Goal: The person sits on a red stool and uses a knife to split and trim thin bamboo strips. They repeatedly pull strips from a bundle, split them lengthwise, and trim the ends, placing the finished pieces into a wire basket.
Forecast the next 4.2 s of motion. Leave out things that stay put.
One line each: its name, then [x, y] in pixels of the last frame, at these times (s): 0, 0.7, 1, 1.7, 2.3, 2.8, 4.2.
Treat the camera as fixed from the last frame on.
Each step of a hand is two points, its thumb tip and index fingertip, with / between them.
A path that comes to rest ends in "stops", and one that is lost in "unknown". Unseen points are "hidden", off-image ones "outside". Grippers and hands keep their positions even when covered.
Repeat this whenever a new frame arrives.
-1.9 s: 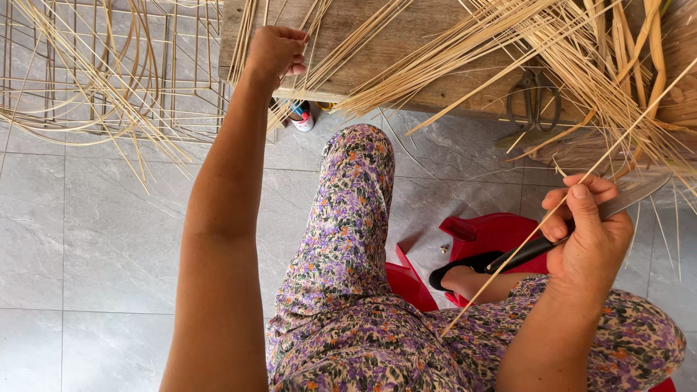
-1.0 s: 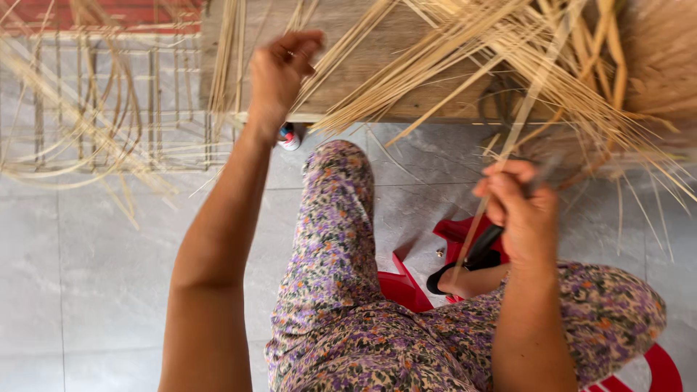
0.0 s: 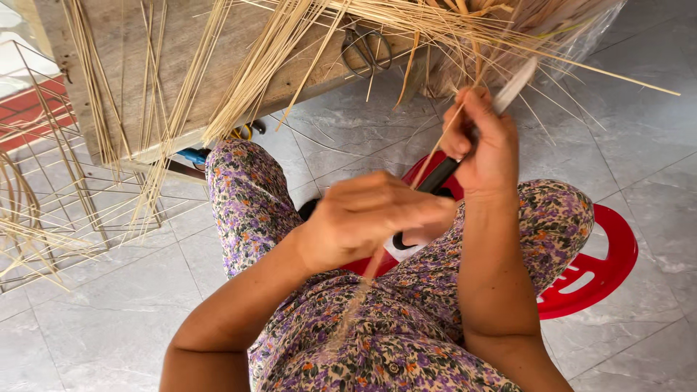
black-handled knife: [470, 137] [408, 192] [410, 161] [393, 185] [419, 166] [455, 145] [435, 187]
long thin bamboo strip: [436, 147] [369, 93] [423, 98] [398, 119] [406, 131] [423, 128] [393, 111]
left hand: [410, 231]/[435, 203] [242, 116]/[258, 85] [346, 175]/[367, 166] [354, 179]/[356, 168] [354, 206]/[360, 192] [334, 229]/[340, 216] [377, 142]/[378, 130]
right hand: [475, 93]/[465, 99] [386, 167]/[365, 130] [396, 136]/[377, 107] [371, 176]/[365, 149] [399, 147]/[397, 127] [436, 120]/[437, 101] [420, 182]/[402, 120]

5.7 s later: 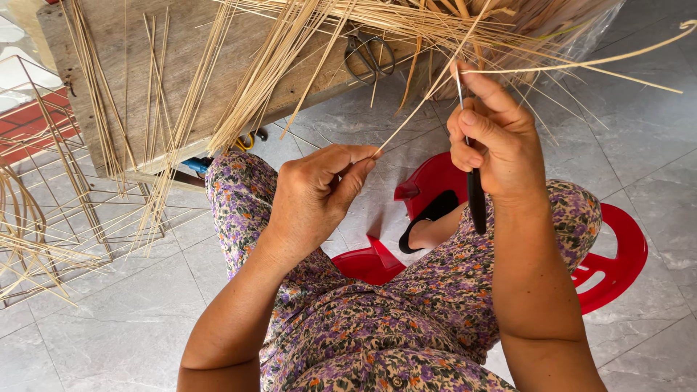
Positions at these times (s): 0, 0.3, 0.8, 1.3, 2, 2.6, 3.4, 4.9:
black-handled knife: [469, 150] [510, 128] [457, 160] [441, 153] [419, 166] [423, 159] [425, 165] [422, 175]
long thin bamboo strip: [419, 107] [440, 102] [349, 104] [306, 86] [396, 128] [399, 136] [402, 138] [341, 154]
left hand: [372, 167]/[375, 152] [353, 176]/[358, 162] [342, 125]/[344, 121] [308, 90]/[314, 85] [373, 154]/[376, 145] [370, 183]/[371, 174] [355, 190]/[359, 181] [325, 188]/[326, 179]
right hand: [465, 115]/[465, 70] [528, 75]/[541, 34] [446, 134]/[434, 90] [435, 125]/[419, 84] [400, 154]/[392, 122] [403, 143]/[400, 122] [408, 149]/[400, 126] [418, 157]/[396, 108]

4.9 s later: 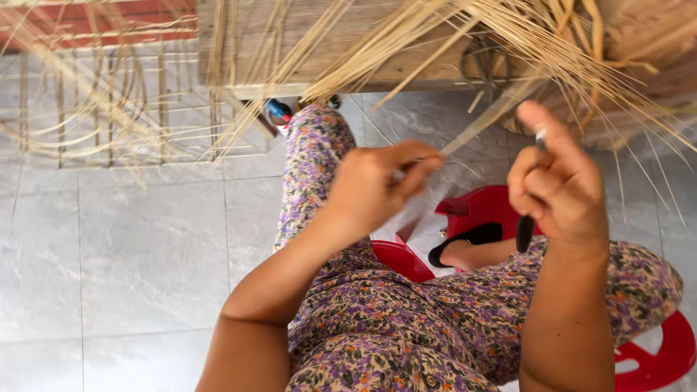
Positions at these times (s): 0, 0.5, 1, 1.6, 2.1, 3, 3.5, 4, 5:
black-handled knife: [533, 191] [559, 189] [576, 188] [553, 172] [545, 175] [555, 166] [555, 175] [457, 208] [542, 213]
long thin bamboo strip: [463, 139] [418, 135] [90, 105] hidden hidden hidden hidden hidden hidden
thin bamboo strip: hidden hidden hidden hidden hidden outside [439, 72] [415, 151] [543, 145]
left hand: [431, 167]/[435, 158] [373, 159]/[385, 152] [84, 95]/[86, 98] [245, 32]/[242, 28] [405, 86]/[398, 71] [399, 22]/[395, 29] [382, 125]/[383, 112] [397, 112]/[391, 111] [539, 157]/[555, 131]

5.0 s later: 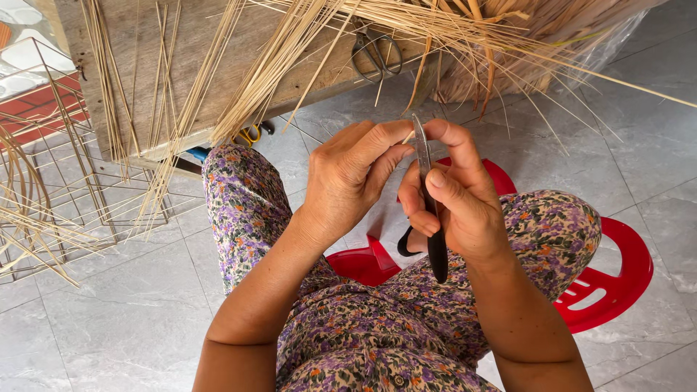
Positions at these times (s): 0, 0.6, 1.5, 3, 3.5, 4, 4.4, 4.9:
black-handled knife: [429, 198] [429, 197] [440, 187] [468, 145] [443, 148] [503, 118] [537, 100] [558, 120]
thin bamboo strip: [407, 138] [408, 136] [410, 143] [416, 145] [403, 142] [434, 138] [436, 155] [399, 143]
left hand: [410, 149]/[408, 124] [412, 147]/[410, 126] [403, 155]/[407, 135] [324, 265]/[340, 253] [384, 163]/[397, 174] [339, 230]/[349, 241] [321, 258]/[332, 266] [309, 244]/[322, 241]
right hand: [438, 174]/[425, 126] [439, 168]/[426, 125] [447, 153]/[438, 114] [439, 139]/[456, 111] [422, 145]/[448, 107] [481, 108]/[518, 72] [519, 89]/[557, 59] [560, 76]/[580, 53]

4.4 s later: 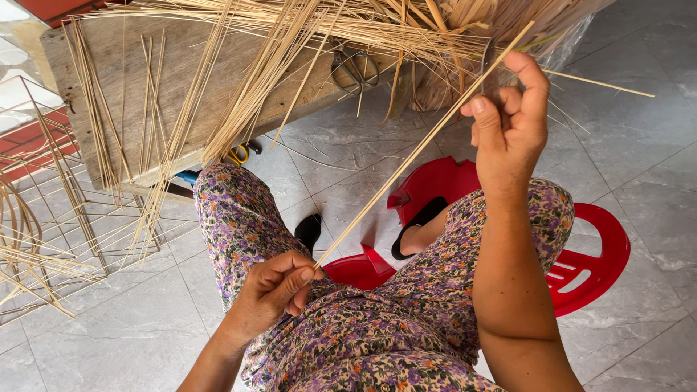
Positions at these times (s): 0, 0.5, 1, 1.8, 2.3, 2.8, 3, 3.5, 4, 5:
black-handled knife: [495, 103] [518, 121] [419, 157] [448, 167] [464, 158] [444, 164] [440, 153] [472, 141] [461, 148] [418, 178]
thin bamboo strip: [408, 161] [375, 153] [373, 156] [421, 176] [425, 202] [412, 203] [415, 182] [419, 168] [418, 150] [314, 120]
thin split bamboo sliver: hidden hidden hidden [250, 148] outside hidden hidden hidden hidden hidden
left hand: [307, 269]/[319, 277] [296, 256]/[308, 253] [332, 218]/[339, 219] [245, 192]/[251, 190] outside unknown
right hand: [478, 95]/[508, 65] [514, 81]/[529, 58] [392, 133]/[389, 135] [453, 107]/[448, 111] [466, 110]/[464, 130] [443, 114]/[437, 117] [449, 99]/[445, 101] [472, 104]/[460, 104] [452, 115]/[443, 115] [415, 148]/[395, 125]

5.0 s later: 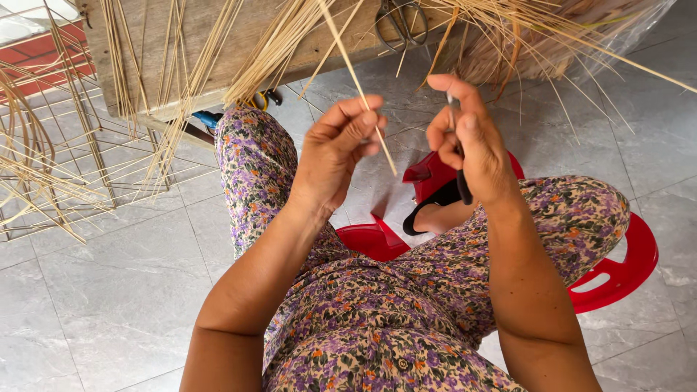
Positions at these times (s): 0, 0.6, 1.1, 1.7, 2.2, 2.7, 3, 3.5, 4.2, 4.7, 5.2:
black-handled knife: [457, 147] [486, 156] [537, 175] [547, 182] [530, 185] [522, 184] [516, 183] [515, 180] [511, 178] [507, 182] [516, 178]
thin bamboo strip: [348, 65] [336, 56] [433, 160] [402, 163] [380, 172] [372, 164] [368, 163] [370, 157] [366, 155] [362, 155] [367, 167]
left hand: [368, 118]/[376, 104] [408, 104]/[420, 104] [510, 159]/[549, 122] [530, 120]/[554, 96] [515, 120]/[534, 101] [503, 117]/[529, 94] [498, 117]/[527, 89] [490, 117]/[527, 84] [500, 111]/[519, 90] [486, 116]/[499, 95] [479, 131]/[487, 116]
right hand: [462, 111]/[440, 82] [488, 168]/[491, 122] [566, 180]/[547, 112] [588, 155]/[559, 95] [567, 156]/[543, 101] [554, 154]/[537, 101] [544, 149]/[532, 97] [546, 141]/[530, 95] [544, 131]/[529, 93] [531, 128]/[510, 94] [539, 124]/[512, 96]

